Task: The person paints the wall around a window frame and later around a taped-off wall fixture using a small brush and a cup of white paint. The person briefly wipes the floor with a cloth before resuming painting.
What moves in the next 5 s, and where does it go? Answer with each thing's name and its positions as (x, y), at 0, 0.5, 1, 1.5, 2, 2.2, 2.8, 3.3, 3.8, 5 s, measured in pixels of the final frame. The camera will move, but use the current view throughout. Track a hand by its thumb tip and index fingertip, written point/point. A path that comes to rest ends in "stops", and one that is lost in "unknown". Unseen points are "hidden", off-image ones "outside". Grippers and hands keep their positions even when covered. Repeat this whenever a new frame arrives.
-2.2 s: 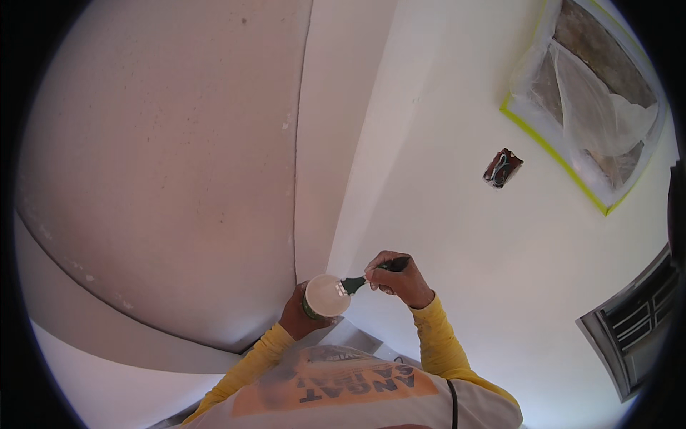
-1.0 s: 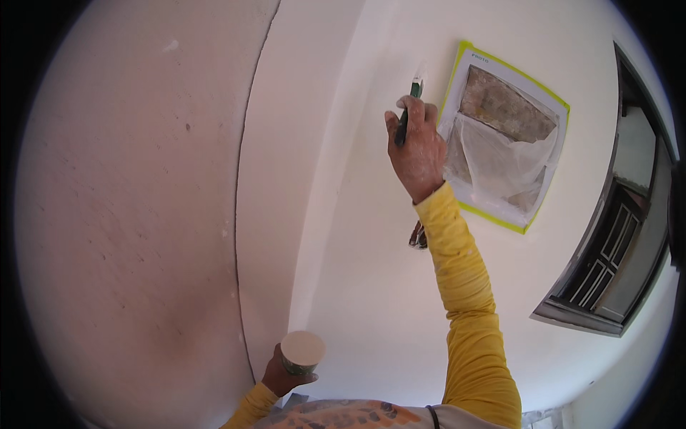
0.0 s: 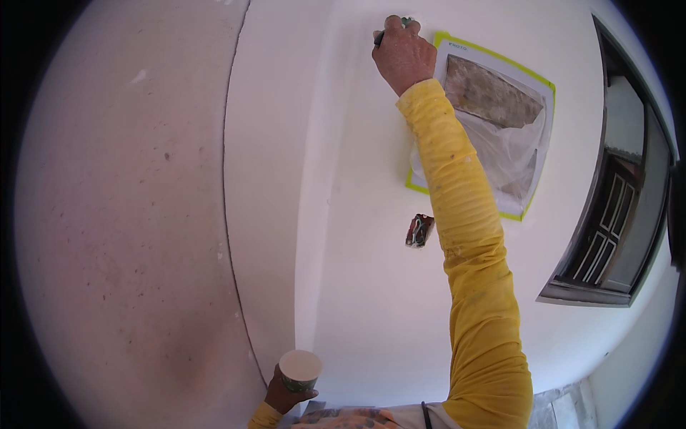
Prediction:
small green-handled paintbrush: (399, 27) (397, 62) (397, 31) (377, 42) (390, 97) (366, 135) (388, 139) (389, 87) (370, 191) (399, 111)
right hand: (376, 36)/(392, 34) (370, 63)/(389, 67) (378, 43)/(390, 38) (375, 45)/(382, 42) (366, 109)/(376, 108) (367, 134)/(373, 137) (367, 155)/(376, 149) (387, 99)/(390, 94) (375, 194)/(373, 193) (387, 136)/(392, 126)

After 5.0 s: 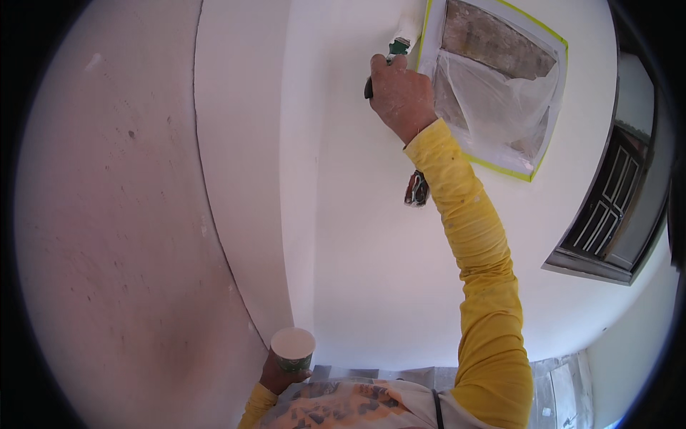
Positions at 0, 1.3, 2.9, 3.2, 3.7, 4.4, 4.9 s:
green paper paint cup: (293, 350) (292, 348) (287, 358) (286, 356) (288, 356) (276, 360) (275, 361)
small green-handled paintbrush: (392, 57) (377, 97) (360, 90) (356, 124) (356, 218) (341, 221) (330, 219)
left hand: (312, 374)/(292, 340) (312, 373)/(290, 337) (305, 380)/(289, 354) (305, 380)/(291, 352) (306, 382)/(292, 352) (301, 383)/(284, 361) (306, 381)/(283, 360)
right hand: (380, 84)/(385, 74) (375, 110)/(376, 103) (352, 114)/(356, 101) (353, 133)/(362, 122) (333, 191)/(331, 174) (320, 194)/(318, 165) (311, 187)/(310, 163)

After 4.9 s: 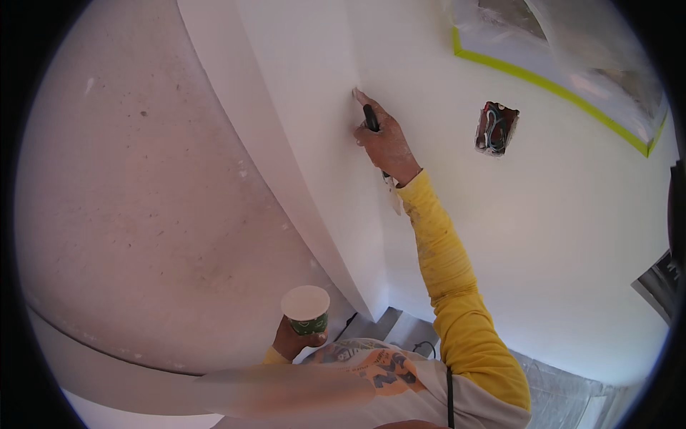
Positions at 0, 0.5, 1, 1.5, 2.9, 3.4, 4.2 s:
green paper paint cup: (305, 309) (322, 308) (368, 290) (373, 284) (329, 297) (322, 303) (322, 303)
small green-handled paintbrush: (383, 161) (415, 262) (364, 294) (383, 284) (375, 126) (375, 134) (377, 209)
left hand: (328, 337)/(317, 309) (337, 331)/(313, 293) (373, 313)/(355, 268) (376, 311)/(360, 266) (342, 327)/(323, 286) (335, 332)/(314, 290) (335, 332)/(315, 290)
right hand: (356, 124)/(357, 95) (414, 239)/(417, 254) (362, 309)/(364, 293) (385, 274)/(387, 277) (381, 153)/(377, 139) (376, 164)/(370, 150) (381, 220)/(385, 216)

